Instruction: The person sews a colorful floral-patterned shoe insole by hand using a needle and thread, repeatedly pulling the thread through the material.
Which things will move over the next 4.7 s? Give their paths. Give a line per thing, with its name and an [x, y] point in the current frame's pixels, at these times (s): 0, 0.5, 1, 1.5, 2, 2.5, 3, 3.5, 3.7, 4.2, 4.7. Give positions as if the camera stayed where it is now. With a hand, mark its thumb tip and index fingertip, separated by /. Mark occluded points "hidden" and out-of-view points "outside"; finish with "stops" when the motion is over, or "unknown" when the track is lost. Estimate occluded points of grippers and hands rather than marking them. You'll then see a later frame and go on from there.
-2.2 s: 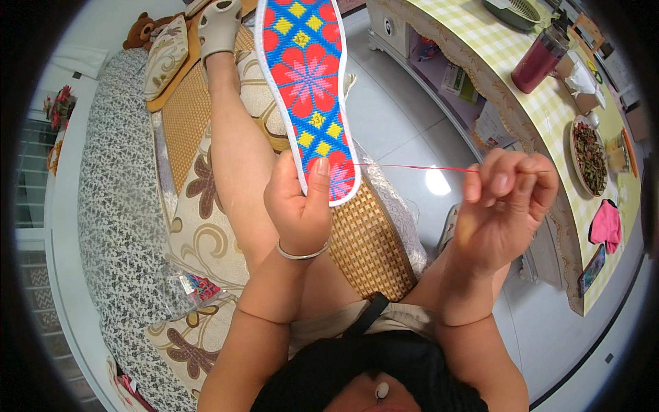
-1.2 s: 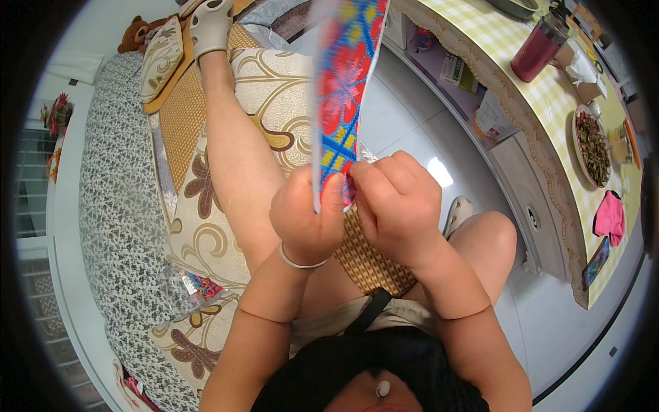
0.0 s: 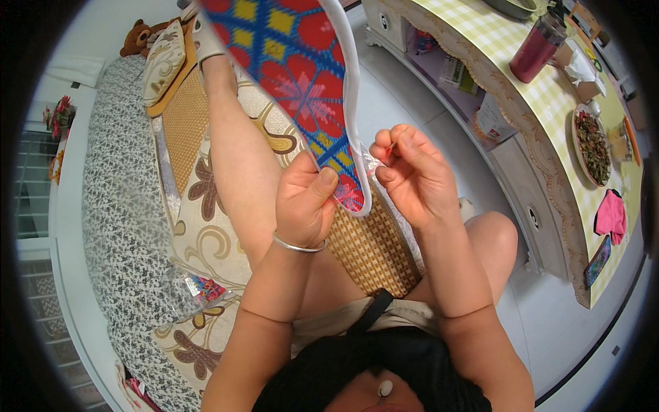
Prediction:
floral embroidered insole: [306, 100] [300, 90] [309, 90] [325, 78] [315, 78] [330, 88] stops
sewing needle with red thread: [392, 146] [360, 175] [332, 187] [337, 185] [343, 183] stops
left hand: [326, 162]/[338, 154] [315, 161]/[318, 172] [323, 168]/[323, 180] [321, 160]/[331, 143] [318, 154]/[333, 147] [326, 160]/[328, 170] stops
right hand: [407, 135]/[395, 135] [371, 181]/[371, 169] [346, 199]/[349, 191] [356, 173]/[352, 169] [356, 165]/[352, 162] [359, 189]/[368, 190] [354, 191]/[367, 187] [359, 187]/[364, 187] stops

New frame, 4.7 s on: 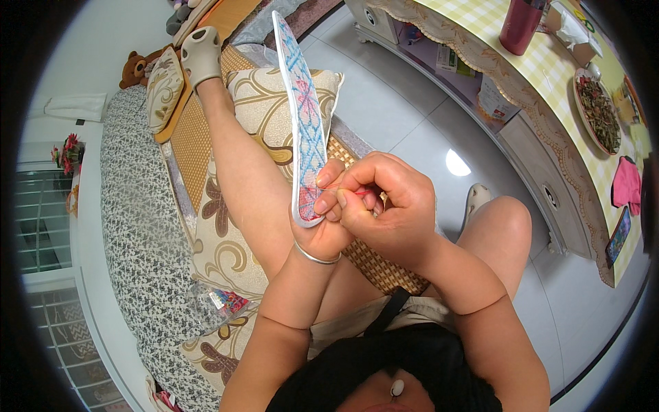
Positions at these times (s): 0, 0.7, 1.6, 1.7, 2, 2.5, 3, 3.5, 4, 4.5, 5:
floral embroidered insole: [304, 99] [291, 100] [299, 99] [310, 90] [278, 107] [281, 106] [265, 108] [261, 108] [275, 110] [310, 129] [255, 126]
sewing needle with red thread: [329, 190] [329, 184] [327, 186] [331, 184] [340, 178] [332, 177] [381, 147] [336, 167] [339, 174] [345, 179] hidden
left hand: [310, 172]/[317, 180] [306, 170]/[314, 179] [307, 176]/[319, 178] [312, 175]/[323, 167] [327, 181]/[320, 153] [326, 179]/[316, 158] [320, 176]/[305, 154] [318, 180]/[300, 155] [324, 183]/[311, 165] [331, 189]/[325, 181] [318, 188]/[311, 158]
right hand: [345, 191]/[348, 191] [344, 189]/[346, 186] [341, 188]/[342, 190] [339, 182]/[338, 180] [350, 163]/[340, 160] [349, 184]/[342, 178] [396, 154]/[392, 147] [355, 175]/[352, 166] [357, 183]/[350, 173] [351, 183]/[357, 180] [352, 165]/[347, 168]

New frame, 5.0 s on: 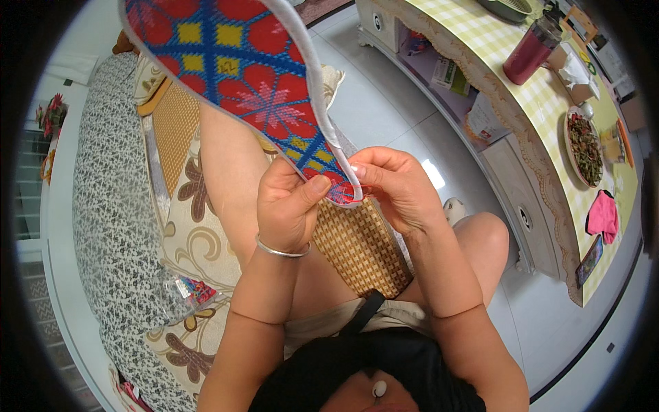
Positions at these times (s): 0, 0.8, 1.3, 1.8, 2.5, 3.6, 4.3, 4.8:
floral embroidered insole: [266, 105] [310, 119] [290, 90] [294, 87] [266, 69] [295, 83] stops
sewing needle with red thread: hidden hidden [417, 141] [331, 186] hidden hidden [342, 166] [339, 167]
left hand: [321, 180]/[318, 148] [347, 191]/[348, 172] [311, 169]/[315, 173] [308, 185]/[320, 174] [290, 164]/[298, 153] [319, 174]/[308, 152] [323, 173]/[307, 145] [325, 175]/[308, 146]
right hand: [359, 162]/[352, 164] [384, 138]/[378, 141] [436, 149]/[430, 135] [350, 203]/[349, 190] [343, 183]/[342, 176] [376, 166]/[372, 162] [360, 176]/[360, 168] [357, 178]/[356, 170]

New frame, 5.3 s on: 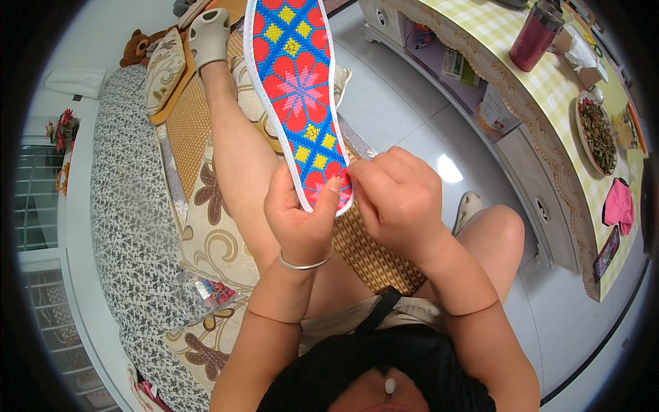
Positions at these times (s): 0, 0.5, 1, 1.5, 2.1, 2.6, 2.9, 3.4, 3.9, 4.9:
floral embroidered insole: [299, 93] [310, 95] [283, 101] [289, 117] [314, 111] [300, 90] [298, 87] [302, 86] [308, 83] [331, 79]
sewing needle with red thread: [346, 170] [350, 174] hidden hidden [384, 139] [389, 148] [330, 182] [335, 182] hidden hidden
left hand: [336, 178]/[318, 155] [338, 180]/[325, 164] [332, 179]/[319, 143] [341, 185]/[330, 153] [351, 186]/[345, 153] [315, 169]/[321, 170] [318, 181]/[324, 174] [323, 184]/[325, 173] [329, 169]/[327, 140] [330, 171]/[343, 152]
right hand: [361, 183]/[363, 180] [356, 179]/[363, 176] [361, 161]/[354, 165] [366, 161]/[362, 165] [396, 131]/[389, 136] [400, 150]/[395, 141] [352, 195]/[351, 182] [353, 196]/[357, 183] [360, 162]/[354, 158] [351, 180]/[354, 174]

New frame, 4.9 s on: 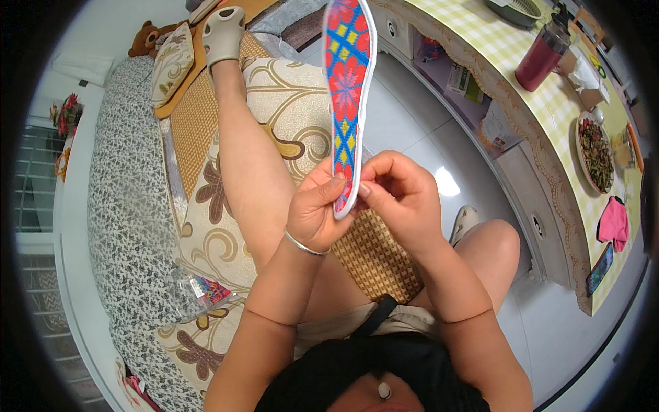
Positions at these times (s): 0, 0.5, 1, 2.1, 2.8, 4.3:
floral embroidered insole: [347, 88] [325, 94] [322, 93] [322, 93] [338, 90] [321, 92]
sewing needle with red thread: hidden [356, 199] [356, 201] [358, 200] [344, 190] [353, 183]
left hand: [341, 177]/[354, 160] [332, 176]/[332, 188] [331, 176]/[328, 189] [328, 178]/[330, 189] [339, 184]/[350, 172] [353, 183]/[342, 157]
right hand: [361, 188]/[363, 182] [373, 201]/[381, 202] [370, 204]/[380, 203] [371, 205]/[378, 198] [369, 192]/[371, 188] [367, 170]/[346, 162]

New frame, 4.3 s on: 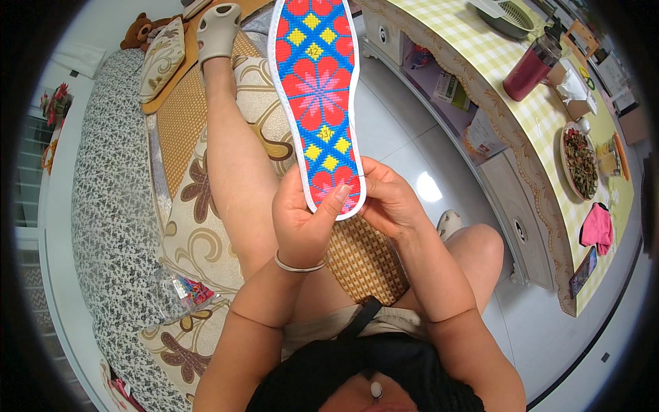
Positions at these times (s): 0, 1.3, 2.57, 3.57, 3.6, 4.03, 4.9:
floral embroidered insole: [317, 94] [315, 96] hidden [310, 114] [294, 113] [303, 106] [325, 109]
right hand: [357, 172]/[337, 165] [367, 173]/[365, 156] [366, 186]/[367, 177] [368, 178]/[375, 170] [374, 173]/[380, 166] [365, 174]/[356, 176] [371, 163]/[365, 169]

